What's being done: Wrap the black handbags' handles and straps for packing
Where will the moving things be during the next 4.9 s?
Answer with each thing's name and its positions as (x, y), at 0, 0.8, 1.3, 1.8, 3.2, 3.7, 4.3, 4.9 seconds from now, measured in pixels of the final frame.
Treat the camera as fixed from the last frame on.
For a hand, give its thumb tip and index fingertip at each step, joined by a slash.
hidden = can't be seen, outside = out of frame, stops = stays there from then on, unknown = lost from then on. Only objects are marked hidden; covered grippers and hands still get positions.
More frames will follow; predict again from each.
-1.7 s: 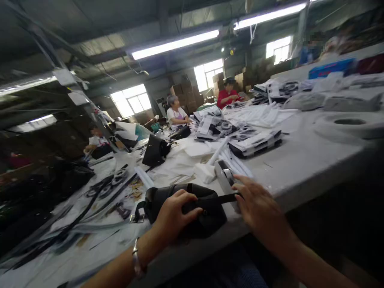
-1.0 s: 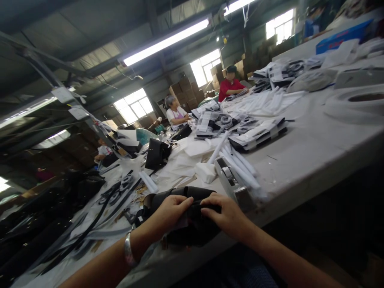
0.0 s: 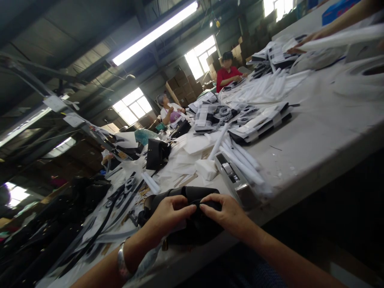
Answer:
black handbag with gold clasp and strap: (185, 216) (185, 217) (186, 220) (185, 217) (169, 230) (139, 244) (144, 233) (87, 267)
translucent plastic strap sleeve: (147, 262) (149, 262) (143, 261) (138, 259) (142, 232) (103, 252) (102, 245) (12, 256)
left hand: (198, 206)/(187, 214) (197, 216)/(197, 215) (196, 222)/(201, 210) (182, 197)/(189, 209) (145, 248)/(145, 235) (118, 251)/(122, 237) (94, 277)/(94, 257) (60, 245)/(71, 221)
right hand: (201, 205)/(200, 203) (200, 212)/(201, 210) (202, 219)/(202, 214) (208, 204)/(207, 197) (166, 211)/(158, 209) (136, 233)/(130, 222) (163, 193)/(154, 190) (94, 225)/(106, 199)

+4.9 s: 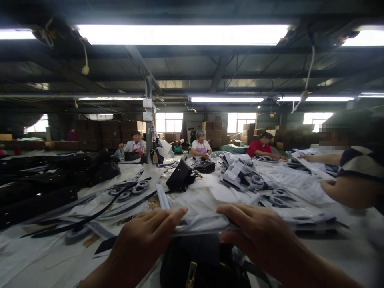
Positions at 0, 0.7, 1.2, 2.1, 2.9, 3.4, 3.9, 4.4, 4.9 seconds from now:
black handbag with gold clasp and strap: (203, 264) (204, 264) outside outside (181, 273) (185, 268) (187, 273) stops
translucent plastic strap sleeve: (201, 224) (204, 207) (169, 219) (149, 267) (149, 267) outside outside outside (160, 279)
left hand: (170, 225)/(185, 211) (106, 162)/(109, 165) (84, 106)/(112, 117) (91, 136)/(104, 139) (145, 229)/(148, 219) (160, 215)/(160, 204) (179, 215)/(180, 209) (180, 211)/(180, 200) (185, 217)/(185, 211)
right hand: (219, 232)/(214, 213) (231, 222)/(231, 224) (150, 129)/(145, 127) (86, 135)/(80, 144) (176, 192)/(179, 196) (192, 221)/(194, 229) (170, 202)/(170, 195) (170, 182)/(174, 190) (197, 170)/(192, 177)

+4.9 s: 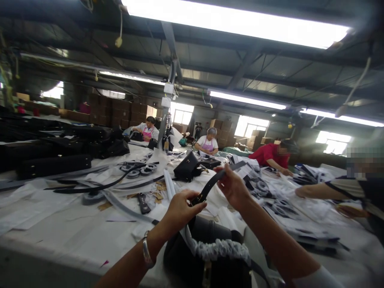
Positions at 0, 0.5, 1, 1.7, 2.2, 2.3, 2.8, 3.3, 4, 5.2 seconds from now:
black handbag with gold clasp and strap: (208, 253) (209, 258) (208, 260) (209, 257) (210, 258) (210, 259) (208, 261) (209, 265) (199, 261) (204, 260)
translucent plastic strap sleeve: (217, 249) (224, 251) (224, 244) (220, 232) (227, 233) (227, 235) (216, 238) (215, 239) (193, 247) (206, 243)
left hand: (207, 204)/(205, 199) (209, 209)/(203, 201) (209, 208)/(206, 201) (203, 210)/(199, 201) (203, 209)/(200, 201) (204, 208)/(202, 201) (202, 202)/(202, 198) (206, 198)/(203, 198) (193, 202)/(191, 193) (193, 204)/(193, 194)
right hand: (224, 163)/(216, 169) (213, 185)/(213, 191) (221, 183)/(219, 186) (219, 186)/(218, 188) (227, 180)/(222, 181) (222, 184)/(219, 183) (210, 191)/(210, 188) (206, 191)/(201, 189) (216, 139)/(213, 147) (191, 209)/(188, 193)

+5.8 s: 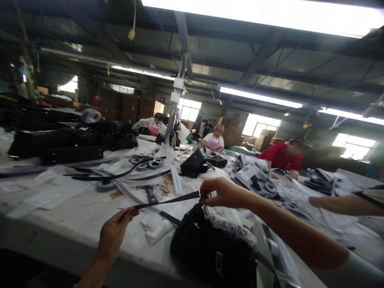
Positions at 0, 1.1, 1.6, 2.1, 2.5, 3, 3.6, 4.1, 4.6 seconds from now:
black handbag with gold clasp and strap: (214, 250) (208, 242) (211, 250) (212, 257) (210, 256) (208, 262) (205, 260) (204, 258) (201, 255)
translucent plastic strap sleeve: (232, 226) (224, 217) (235, 228) (234, 228) (234, 228) (233, 231) (232, 231) (229, 230) (227, 229)
left hand: (136, 208)/(137, 207) (203, 201)/(206, 199) (187, 221)/(189, 218) (188, 226)/(190, 224) (187, 227)/(189, 225) (188, 223)/(191, 225) (187, 225)/(191, 224) stops
right hand: (206, 202)/(202, 194) (216, 215)/(213, 211) (197, 233)/(194, 219) (190, 226)/(194, 220) (193, 221)/(193, 218) (191, 225)/(193, 220) stops

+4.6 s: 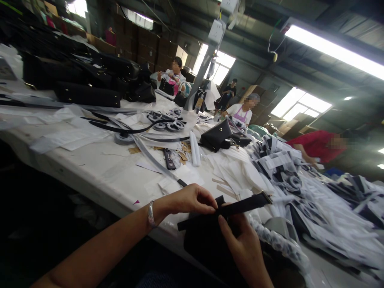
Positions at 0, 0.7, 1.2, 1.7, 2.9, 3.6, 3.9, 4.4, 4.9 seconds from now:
black handbag with gold clasp and strap: (233, 254) (231, 249) (227, 240) (232, 249) outside outside outside outside outside
translucent plastic strap sleeve: (278, 242) (273, 233) (266, 226) (274, 234) (341, 240) (375, 240) outside outside (378, 240)
left hand: (217, 213)/(219, 211) (217, 212)/(219, 211) (216, 209)/(217, 209) (217, 213)/(219, 212) (288, 200)/(265, 196) (301, 250)/(291, 229) (303, 227)/(282, 226) (318, 237)/(296, 239) (317, 238)/(300, 238)
right hand: (221, 217)/(223, 207) (221, 215)/(223, 206) (219, 215)/(218, 201) (223, 218)/(221, 206) (319, 228)/(287, 193) (367, 216)/(326, 198) (367, 218)/(322, 199) outside/(336, 200) (357, 220)/(309, 209)

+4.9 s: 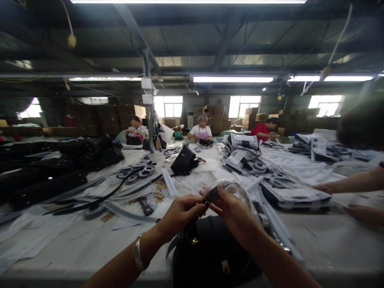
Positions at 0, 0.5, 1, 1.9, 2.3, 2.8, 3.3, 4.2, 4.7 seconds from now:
black handbag with gold clasp and strap: (215, 251) (210, 252) (206, 253) (206, 256) (200, 253) (201, 260) (201, 260) (210, 263) (214, 268)
translucent plastic strap sleeve: (231, 188) (228, 194) (220, 201) (230, 193) (215, 194) (213, 198) (214, 195) (223, 195) (225, 191)
left hand: (208, 205)/(212, 211) (206, 205)/(207, 211) (204, 208)/(205, 213) (198, 222)/(201, 204) (184, 206)/(196, 201) (191, 219)/(199, 216) (188, 229)/(193, 220) (201, 214)/(210, 207) (194, 232)/(196, 228)
right hand: (219, 183)/(205, 190) (213, 207)/(200, 188) (210, 211)/(199, 202) (198, 223)/(187, 217) (220, 217)/(223, 227) (221, 190)/(209, 186) (186, 210)/(185, 200) (185, 238)/(182, 237) (194, 241)/(192, 234)

